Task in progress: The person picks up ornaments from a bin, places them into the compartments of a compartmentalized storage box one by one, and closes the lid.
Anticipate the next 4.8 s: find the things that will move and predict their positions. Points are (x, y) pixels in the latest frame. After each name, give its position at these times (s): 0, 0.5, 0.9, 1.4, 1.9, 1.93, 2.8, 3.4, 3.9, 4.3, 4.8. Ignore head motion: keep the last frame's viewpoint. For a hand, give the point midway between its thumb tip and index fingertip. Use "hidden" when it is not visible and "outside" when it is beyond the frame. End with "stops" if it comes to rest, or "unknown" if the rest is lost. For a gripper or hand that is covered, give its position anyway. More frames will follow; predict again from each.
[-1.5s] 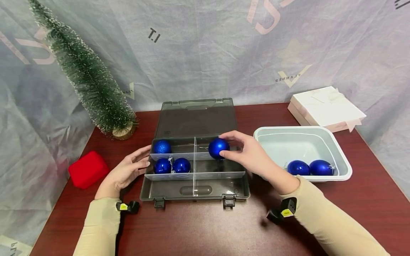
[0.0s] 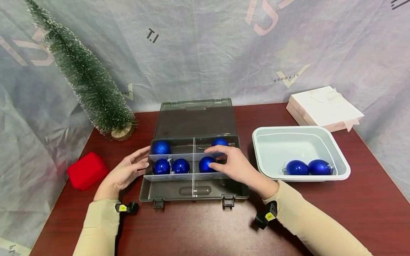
shiny blue ball ornament: (297, 168) (297, 168) (297, 168) (297, 168) (297, 168) (297, 168) (294, 160) (277, 144) (255, 146) (238, 152) (232, 158)
right hand: (209, 159) (227, 147) (258, 143) (287, 145) (294, 160) (295, 161) (292, 159) (280, 143) (260, 145) (242, 151) (235, 158)

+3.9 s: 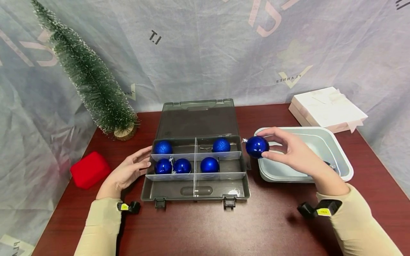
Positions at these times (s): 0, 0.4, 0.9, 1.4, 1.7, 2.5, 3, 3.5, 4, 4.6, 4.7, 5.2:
shiny blue ball ornament: (257, 146) (239, 153) (234, 159) (231, 161) stops
matte blue ball ornament: (329, 165) (329, 165) (329, 165) (329, 165) (329, 165) (329, 165) (329, 165) (329, 165) (329, 165) (321, 168) (320, 168) (308, 166)
right hand: (261, 146) (244, 152) (236, 158) (234, 162) (234, 162) (242, 153) (269, 140) (301, 145) (312, 156) (315, 166) (316, 167) (305, 166)

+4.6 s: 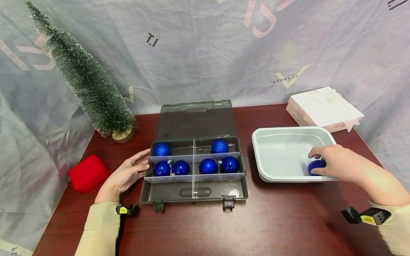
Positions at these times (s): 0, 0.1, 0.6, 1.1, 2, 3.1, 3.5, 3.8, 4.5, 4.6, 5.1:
matte blue ball ornament: (317, 168) (316, 168) (304, 166) (278, 158) (249, 151) (184, 176) (171, 184) (170, 186) (174, 189) stops
left hand: (153, 157) (153, 157) (152, 157) (153, 157) (152, 157) (152, 157) (152, 157) (152, 157) (152, 157) (152, 157) (149, 143)
right hand: (313, 166) (314, 167) (303, 166) (280, 157) (255, 150) (188, 174) (174, 183) (172, 186) (177, 184) (179, 181) (215, 144)

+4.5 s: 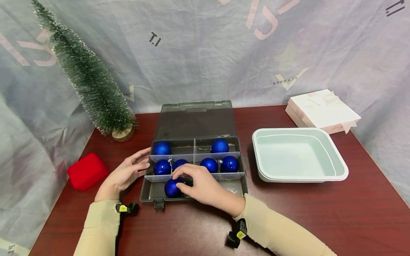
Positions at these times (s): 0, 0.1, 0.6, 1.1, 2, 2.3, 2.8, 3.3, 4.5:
left hand: (152, 156) (152, 156) (150, 142) (152, 119) (155, 118) (155, 116) (153, 113) (149, 110) (136, 116)
right hand: (177, 182) (180, 180) (216, 143) (244, 110) (238, 116) (238, 115) (239, 110) (243, 107) (251, 111)

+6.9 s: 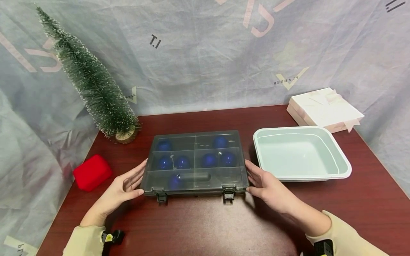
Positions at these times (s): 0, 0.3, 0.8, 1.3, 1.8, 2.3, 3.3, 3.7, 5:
left hand: (147, 177) (149, 178) (150, 178) (183, 187) (216, 201) stops
right hand: (247, 174) (247, 176) (247, 177) (247, 177) (247, 177) (247, 177) (241, 204) (237, 202) (230, 190)

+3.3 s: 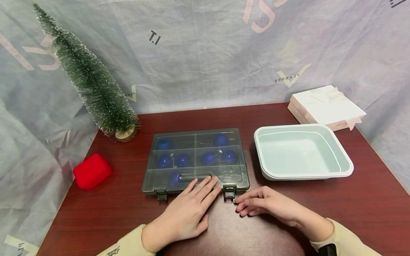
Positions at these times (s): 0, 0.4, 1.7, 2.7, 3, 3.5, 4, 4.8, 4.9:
left hand: (217, 200) (217, 200) (217, 201) (217, 201) (207, 198) (157, 194) (147, 197) stops
right hand: (242, 203) (237, 201) (231, 190) (231, 184) (231, 184) (231, 184) (231, 184) (226, 186) (217, 192)

